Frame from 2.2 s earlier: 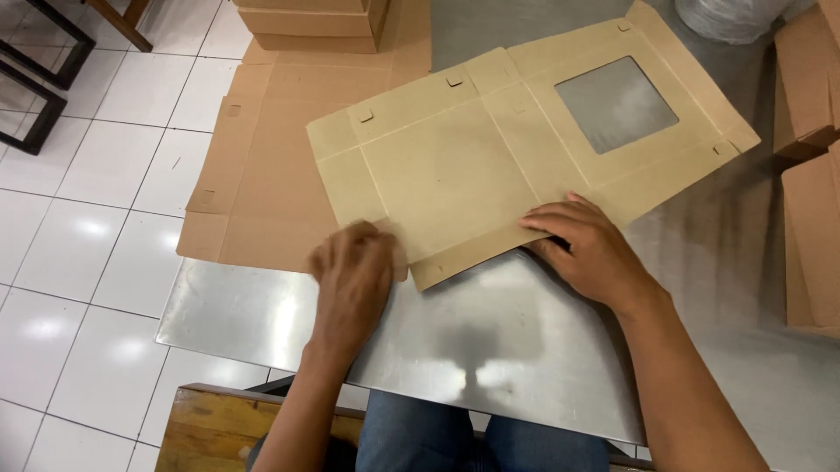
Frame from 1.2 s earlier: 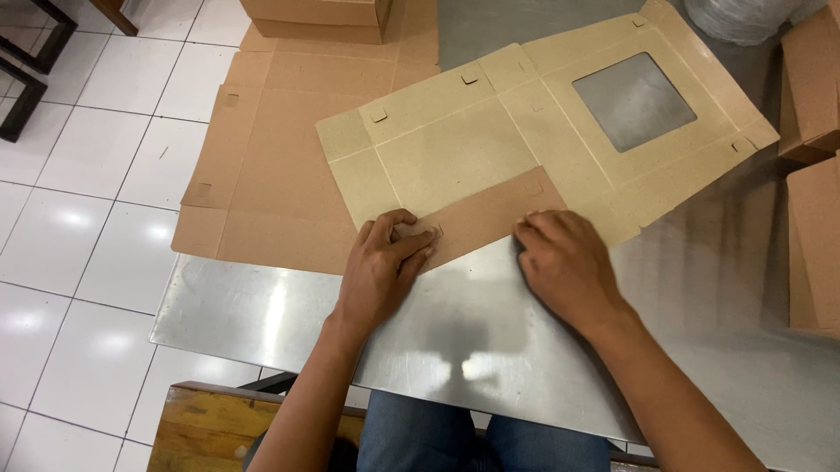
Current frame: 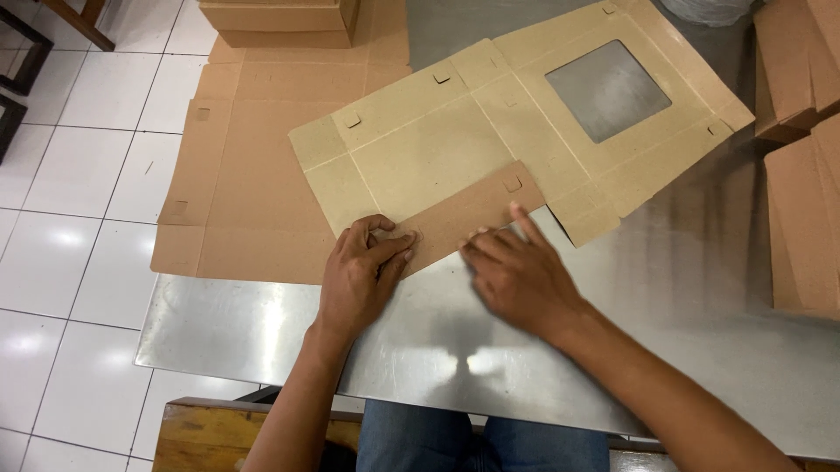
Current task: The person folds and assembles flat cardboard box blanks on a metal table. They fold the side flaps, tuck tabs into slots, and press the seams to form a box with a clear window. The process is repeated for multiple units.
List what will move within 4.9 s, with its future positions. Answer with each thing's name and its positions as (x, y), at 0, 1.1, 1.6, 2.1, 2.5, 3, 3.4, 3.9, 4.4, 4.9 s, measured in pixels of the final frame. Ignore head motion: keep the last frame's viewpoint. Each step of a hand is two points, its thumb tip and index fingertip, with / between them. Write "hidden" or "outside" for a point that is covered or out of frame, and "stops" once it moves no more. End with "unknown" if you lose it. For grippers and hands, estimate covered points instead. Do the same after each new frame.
cardboard box blank with window: (512, 139) (508, 139) (509, 141) (511, 142) (517, 146) (524, 148) (504, 149) (448, 176) stops
left hand: (409, 249)/(411, 239) (405, 249)/(410, 238) (405, 251)/(409, 241) (405, 251)/(409, 239) (405, 253)/(393, 229) (412, 264)/(360, 260) (338, 252)/(316, 260) (259, 254)/(241, 252) (237, 287)/(183, 277) (443, 262)/(445, 242)
right hand: (473, 265)/(464, 255) (471, 256)/(471, 253) (418, 288)/(419, 281) (520, 242)/(509, 228) (560, 225)/(544, 207) (556, 225)/(554, 195) (542, 251)/(542, 215) (497, 307)/(497, 237) (513, 257)/(498, 243) (510, 246)/(499, 235)

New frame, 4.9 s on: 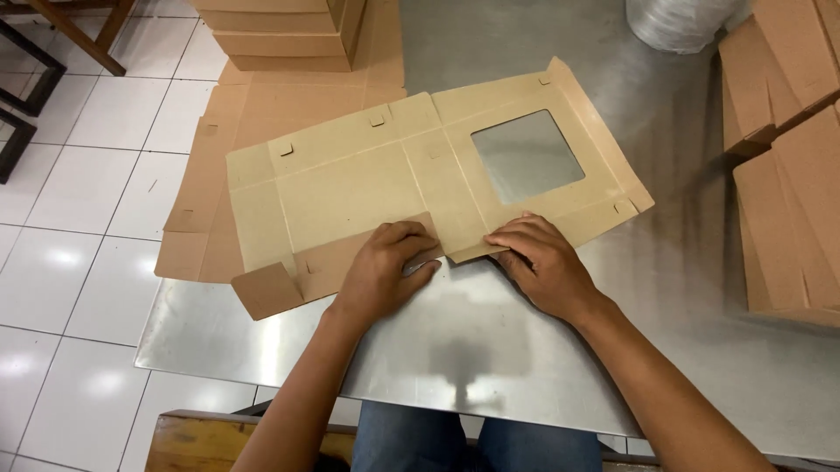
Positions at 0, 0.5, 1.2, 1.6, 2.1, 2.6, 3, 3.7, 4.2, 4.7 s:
left hand: (434, 267)/(436, 248) (426, 247)/(434, 224) (426, 248)/(440, 233) stops
right hand: (497, 251)/(486, 242) (475, 228)/(483, 212) (472, 258)/(467, 259) (452, 262)/(446, 270) (498, 252)/(492, 248) (442, 274)/(441, 272) (481, 255)/(474, 252) (563, 254)/(548, 224) (580, 242)/(558, 228) (574, 235)/(559, 219)

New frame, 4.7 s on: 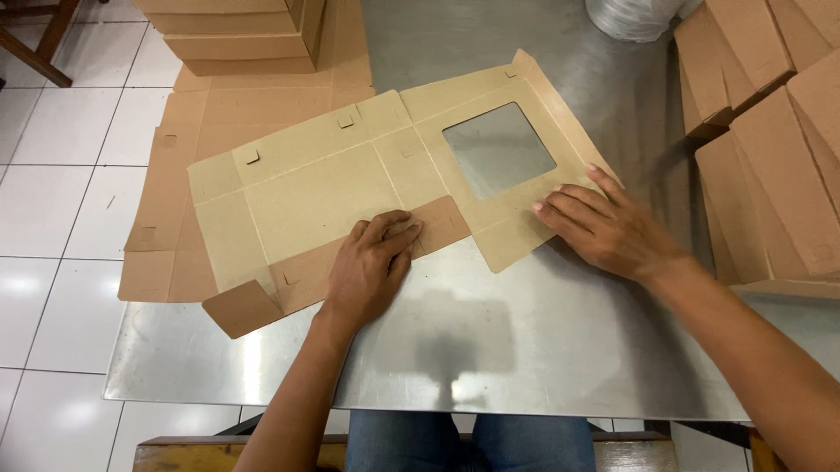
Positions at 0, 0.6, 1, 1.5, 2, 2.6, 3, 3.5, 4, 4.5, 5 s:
left hand: (407, 248)/(418, 230) (403, 247)/(421, 226) (401, 248)/(420, 225) (408, 248)/(419, 230) (431, 229)/(443, 210) (447, 231)/(468, 220) stops
right hand: (553, 225)/(537, 210) (577, 201)/(558, 203) (569, 226)/(570, 199) (565, 204)/(559, 196) (535, 184)/(535, 166) (518, 226)/(510, 229) (472, 246)/(466, 253) (535, 222)/(524, 220) (598, 193)/(592, 187) (510, 231)/(506, 232) (480, 246)/(469, 245)

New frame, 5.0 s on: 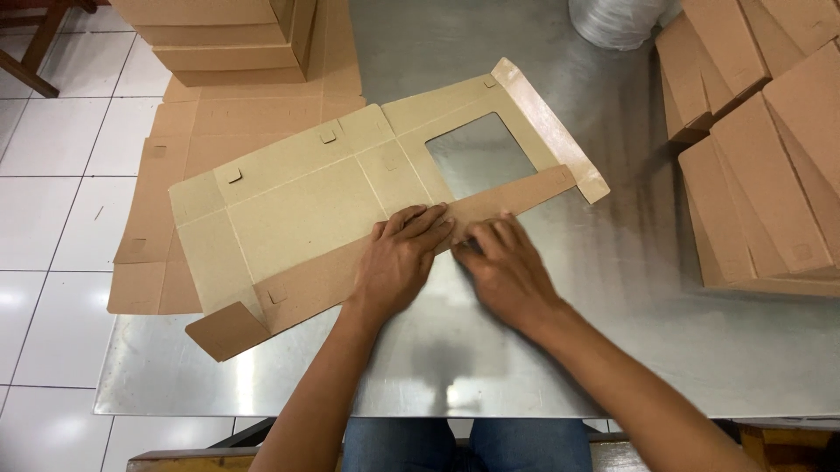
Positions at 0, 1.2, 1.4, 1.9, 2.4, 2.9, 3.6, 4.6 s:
cardboard box blank with window: (387, 197) (386, 196) (384, 202) (346, 220) stops
left hand: (433, 241)/(454, 226) (429, 241)/(452, 227) (423, 246)/(446, 231) (383, 281)/(400, 266) (488, 254)/(499, 251) (512, 245)/(537, 228) stops
right hand: (470, 251)/(460, 250) (528, 217)/(524, 216) (468, 254)/(464, 250) (566, 237)/(543, 206) (563, 259)/(549, 238) (545, 240)/(559, 224) (562, 262)/(537, 257) (568, 260)/(548, 255)

